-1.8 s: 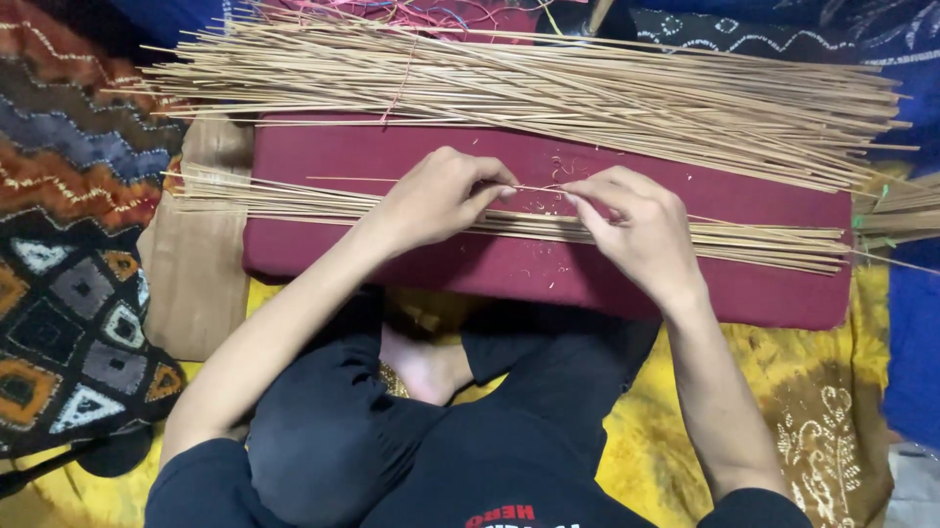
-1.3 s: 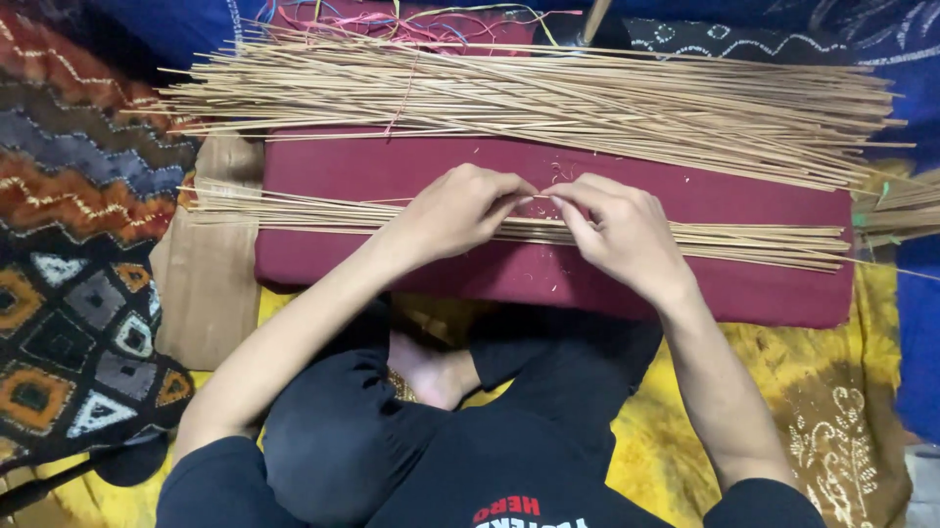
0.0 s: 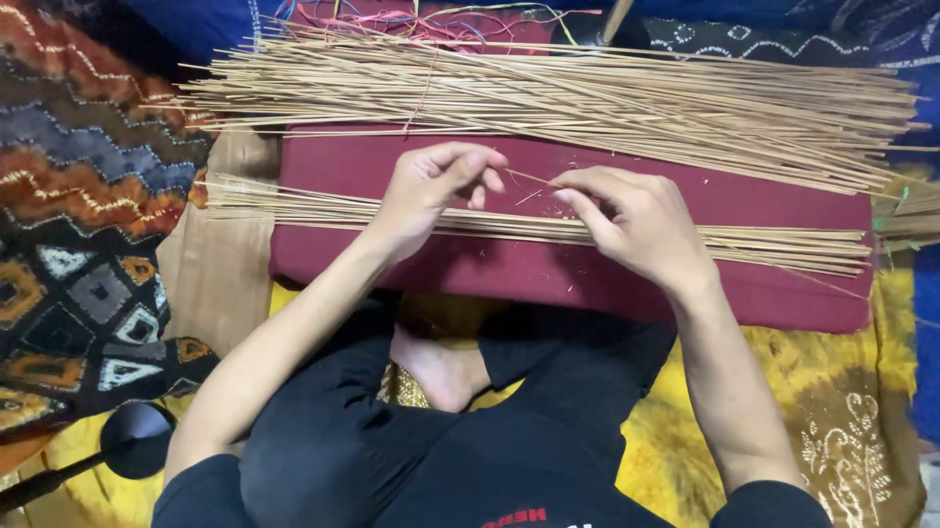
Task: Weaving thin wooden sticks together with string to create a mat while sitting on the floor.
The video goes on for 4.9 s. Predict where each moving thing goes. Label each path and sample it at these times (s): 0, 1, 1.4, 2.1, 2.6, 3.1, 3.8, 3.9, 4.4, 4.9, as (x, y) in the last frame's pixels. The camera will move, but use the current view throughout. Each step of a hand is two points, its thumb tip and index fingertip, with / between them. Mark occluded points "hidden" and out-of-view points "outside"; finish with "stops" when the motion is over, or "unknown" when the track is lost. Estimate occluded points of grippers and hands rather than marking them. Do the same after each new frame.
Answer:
thin wooden stick: (749, 255) (622, 181) (549, 180) (500, 180) (532, 190) (485, 200) (444, 205) (436, 201) (413, 199) (391, 189)
left hand: (479, 154)/(500, 154) (503, 165)/(527, 160) (518, 174)/(538, 165) (548, 226)/(572, 222) (526, 194)/(531, 192) (536, 208)/(537, 208) (536, 219)/(549, 210) (534, 211)/(550, 205) (531, 203)/(543, 199) (539, 199)/(546, 198)
right hand: (568, 194)/(554, 189) (606, 186)/(594, 184) (597, 189)/(590, 183) (604, 199)/(600, 193) (634, 203)/(625, 192) (595, 218)/(582, 211) (607, 220)/(594, 218) (629, 215)/(615, 211) (617, 214)/(606, 203) (601, 207)/(592, 197)

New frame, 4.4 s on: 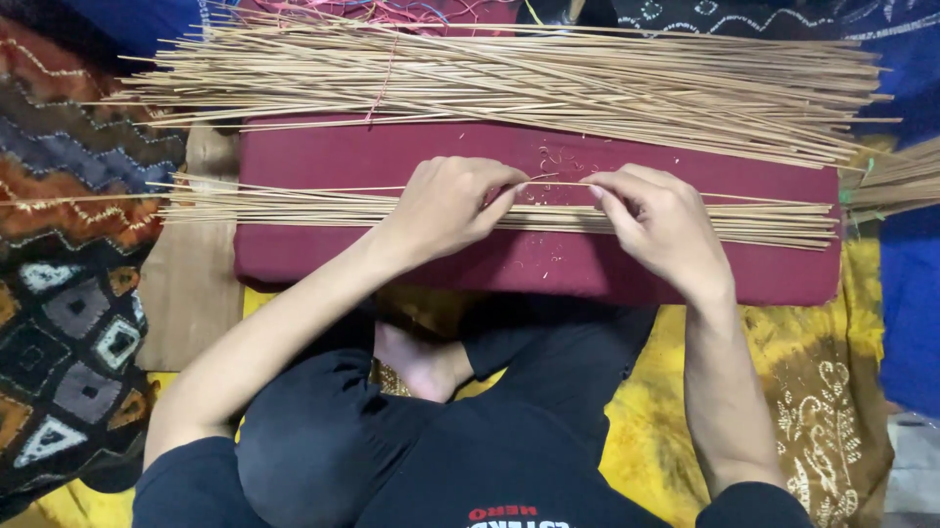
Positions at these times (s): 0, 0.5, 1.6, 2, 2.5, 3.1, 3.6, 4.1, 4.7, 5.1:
thin wooden stick: (389, 188) (365, 178) (282, 173) (235, 177) (212, 182) (225, 170) (233, 162) (254, 167) (276, 164) (279, 191)
left hand: (510, 188)/(523, 184) (518, 184)/(526, 183) (517, 189)/(525, 192) (534, 200)/(534, 203) (544, 202)/(538, 205) (555, 206)/(550, 206) (545, 203)/(546, 207) (574, 196)/(570, 189) (583, 208)/(590, 195) (580, 201)/(588, 187)
right hand: (597, 197)/(586, 187) (581, 191)/(572, 181) (600, 191)/(591, 184) (574, 204)/(562, 196) (653, 173)/(633, 177) (598, 198)/(595, 214) (582, 216)/(578, 211) (601, 206)/(598, 208) (620, 210)/(620, 209) (627, 202)/(629, 203)

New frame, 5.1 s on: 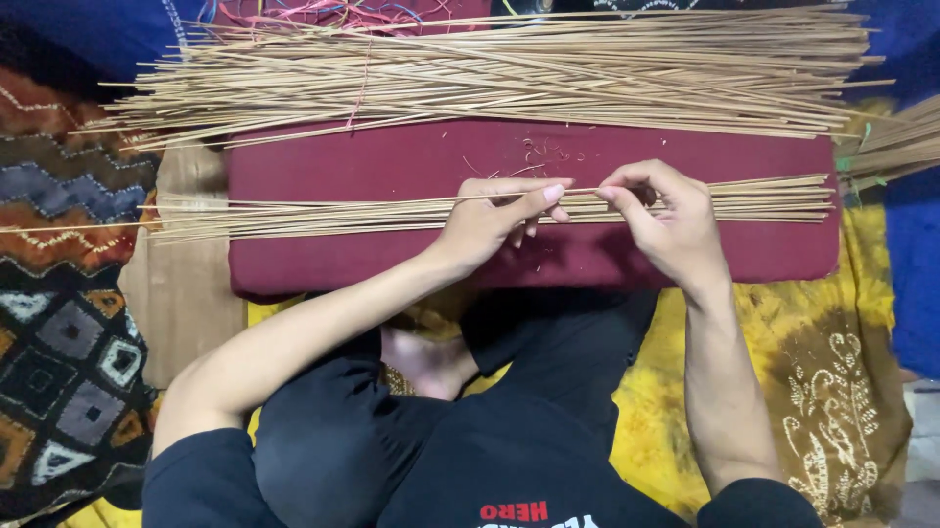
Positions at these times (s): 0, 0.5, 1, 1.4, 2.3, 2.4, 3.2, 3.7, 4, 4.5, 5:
thin wooden stick: (242, 211) (228, 203) (244, 206) (272, 184) (327, 198) (357, 186) (483, 186) (544, 198) (526, 199) (573, 203) (653, 198)
left hand: (555, 193)/(563, 177) (532, 188)/(541, 177) (526, 185)/(535, 171) (518, 180)/(526, 163) (531, 199)/(540, 182) (527, 188)/(536, 174) (514, 187)/(521, 175) (528, 202)/(536, 189) (525, 208)/(532, 190) (515, 197)/(523, 184) (494, 183)/(504, 171)
right hand: (605, 189)/(607, 190) (580, 189)/(577, 184) (586, 191)/(576, 182) (610, 187)/(595, 185) (583, 199)/(573, 194) (596, 196)/(586, 192) (597, 201)/(591, 197) (578, 205)/(565, 203) (560, 208)/(549, 207) (562, 204)/(552, 204) (578, 195)/(570, 194)

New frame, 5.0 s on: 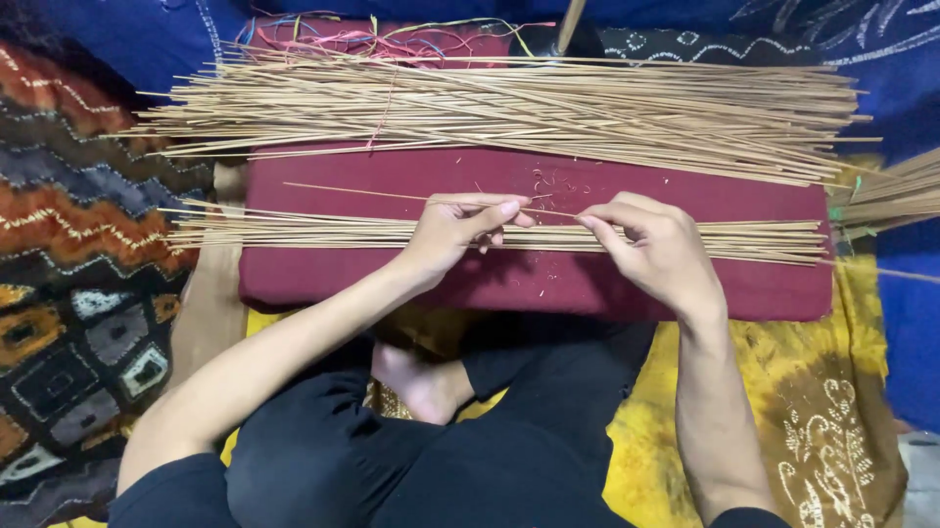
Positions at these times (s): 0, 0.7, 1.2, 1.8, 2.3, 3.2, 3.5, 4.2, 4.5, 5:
thin wooden stick: (661, 232) (754, 238) (801, 240) (790, 249) (760, 254) (679, 241) (597, 213) (507, 214) (504, 223) (499, 224)
left hand: (513, 207)/(522, 198) (508, 195)/(516, 184) (519, 213)/(527, 206) (492, 200)/(501, 191) (481, 203)/(490, 189) (432, 221)/(447, 212) (400, 198)/(409, 197) (404, 198)/(410, 201) (453, 232)/(457, 207) (477, 236)/(481, 212)
right hand: (590, 225)/(583, 223) (598, 214)/(591, 212) (569, 225)/(565, 224) (556, 214)/(546, 211) (543, 212)/(535, 213) (535, 228)/(528, 221) (562, 216)/(551, 208) (578, 227)/(570, 218) (562, 236)/(561, 229) (564, 239)/(563, 231)

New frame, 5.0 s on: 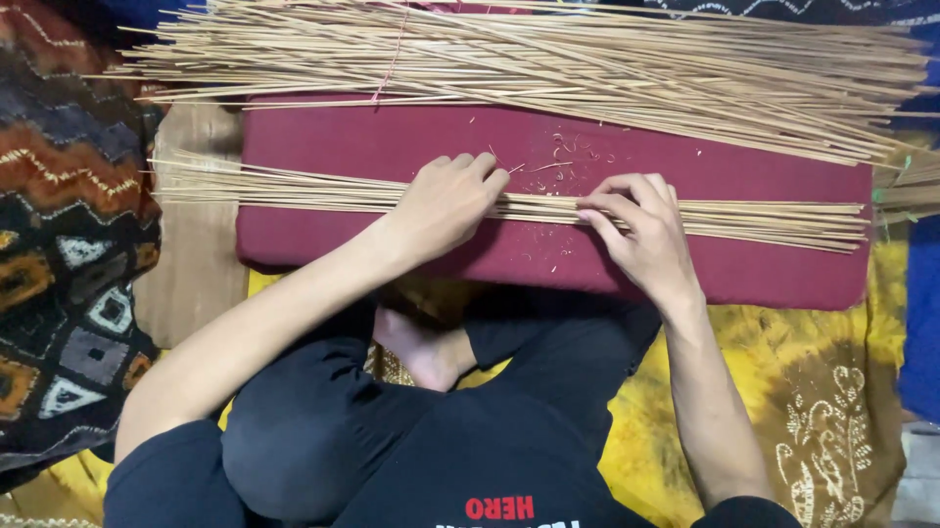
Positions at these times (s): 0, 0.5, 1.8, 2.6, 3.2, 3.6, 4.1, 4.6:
thin wooden stick: hidden hidden (522, 113) (394, 175) (293, 149) (247, 135) (235, 134) (239, 116)
left hand: (487, 207)/(492, 181) (479, 203)/(484, 186) (507, 106)/(509, 86) (543, 175)/(557, 170) (532, 162)/(517, 170) (541, 179)/(544, 180) (552, 189)/(555, 196) (559, 194)/(531, 192)
right hand: (580, 215)/(580, 206) (587, 215)/(583, 210) (633, 131)/(631, 120) (585, 175)/(573, 168) (645, 168)/(635, 161) (626, 185)/(611, 187) (599, 194)/(581, 188) (582, 209)/(561, 187)

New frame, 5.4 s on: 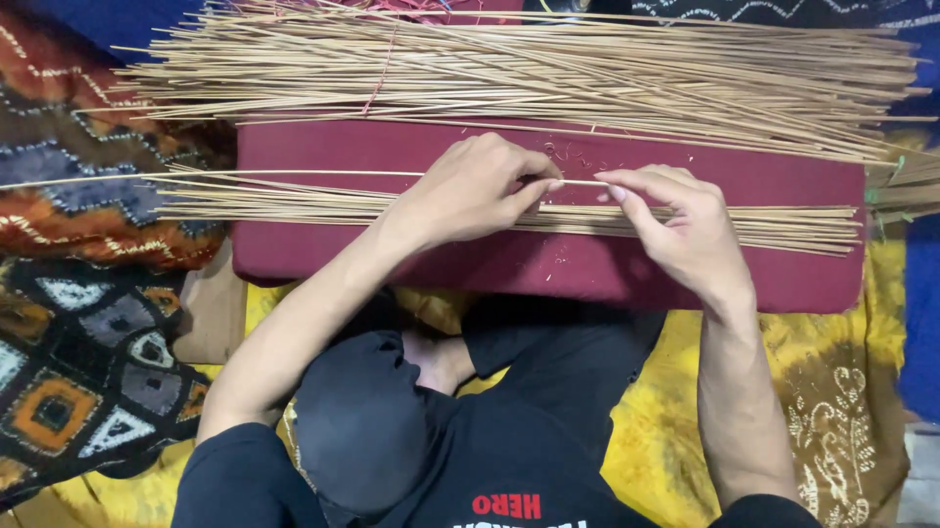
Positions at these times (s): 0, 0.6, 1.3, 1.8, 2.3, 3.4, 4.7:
thin wooden stick: (257, 172) (268, 161) (281, 160) (335, 166) (434, 161) (570, 174) (665, 208)
left hand: (543, 189)/(540, 202) (525, 187)/(527, 205) (532, 195)/(531, 214) (517, 180)/(504, 199) (503, 165)/(499, 181) (505, 175)/(508, 189) (524, 194)/(520, 206)
right hand: (618, 195)/(603, 186) (613, 204)/(600, 193) (586, 207)/(569, 198) (605, 193)/(593, 189) (620, 185)/(611, 176) (603, 188)/(594, 180) (550, 204)/(542, 201)

